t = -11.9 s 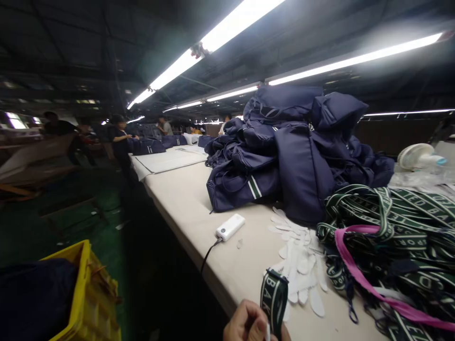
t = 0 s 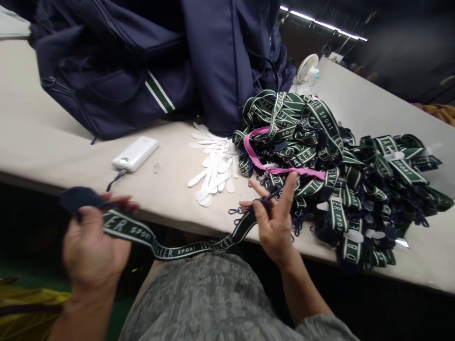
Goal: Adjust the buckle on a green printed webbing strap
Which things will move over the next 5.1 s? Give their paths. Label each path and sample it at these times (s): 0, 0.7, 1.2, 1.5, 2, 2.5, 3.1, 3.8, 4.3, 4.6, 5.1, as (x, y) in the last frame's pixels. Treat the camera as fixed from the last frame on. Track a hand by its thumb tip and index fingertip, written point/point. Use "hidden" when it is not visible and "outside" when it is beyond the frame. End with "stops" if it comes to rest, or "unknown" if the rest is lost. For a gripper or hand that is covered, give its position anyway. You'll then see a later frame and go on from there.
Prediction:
green printed webbing strap: (178, 251) (177, 240) (183, 234) (185, 245) (191, 240) (201, 233) (222, 216) (235, 226) (157, 254) (156, 248) (170, 233)
left hand: (79, 208)/(103, 200) (203, 222)/(200, 203) (185, 213)/(194, 213) (194, 223)/(200, 236) (197, 228)/(204, 237) (211, 232)/(211, 236) (187, 252)/(199, 260) (217, 260)/(222, 261) (156, 259)/(162, 259) (161, 216)/(171, 202) (161, 191)/(166, 192)
right hand: (254, 204)/(292, 175) (206, 208)/(202, 189) (200, 211)/(197, 198) (193, 214)/(191, 210) (203, 197)/(202, 200) (198, 203)/(181, 208) (288, 149)/(277, 156) (280, 139)/(252, 160) (196, 216)/(199, 220) (178, 220)/(162, 219) (183, 228)/(168, 217)

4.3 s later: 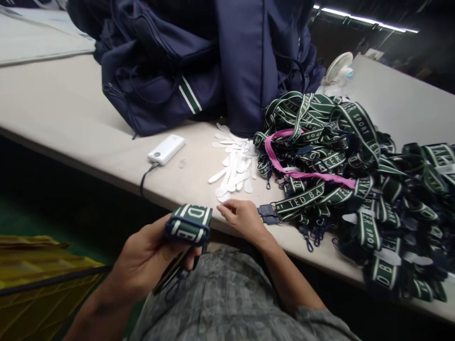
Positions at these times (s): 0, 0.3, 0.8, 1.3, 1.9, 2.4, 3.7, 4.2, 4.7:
green printed webbing strap: (186, 237) (186, 231) (194, 221) (197, 210) (217, 197) (196, 211) (201, 229) (199, 223) (209, 222)
white plastic tie: hidden hidden (225, 190) (225, 190) (225, 190) (225, 190) (187, 213) (174, 227) (195, 218)
left hand: (186, 240)/(190, 242) (193, 203)/(200, 192) (190, 182)/(192, 184) (189, 183)/(194, 183) (224, 202)/(225, 197) (197, 201)/(203, 210) (200, 227)/(209, 235) (179, 243)/(202, 234) (208, 231)/(211, 226)
right hand: (216, 209)/(218, 215) (205, 209)/(190, 207) (206, 218)/(193, 207) (191, 234)/(196, 207) (220, 206)/(217, 205) (206, 224)/(207, 222) (203, 217)/(203, 230) unknown

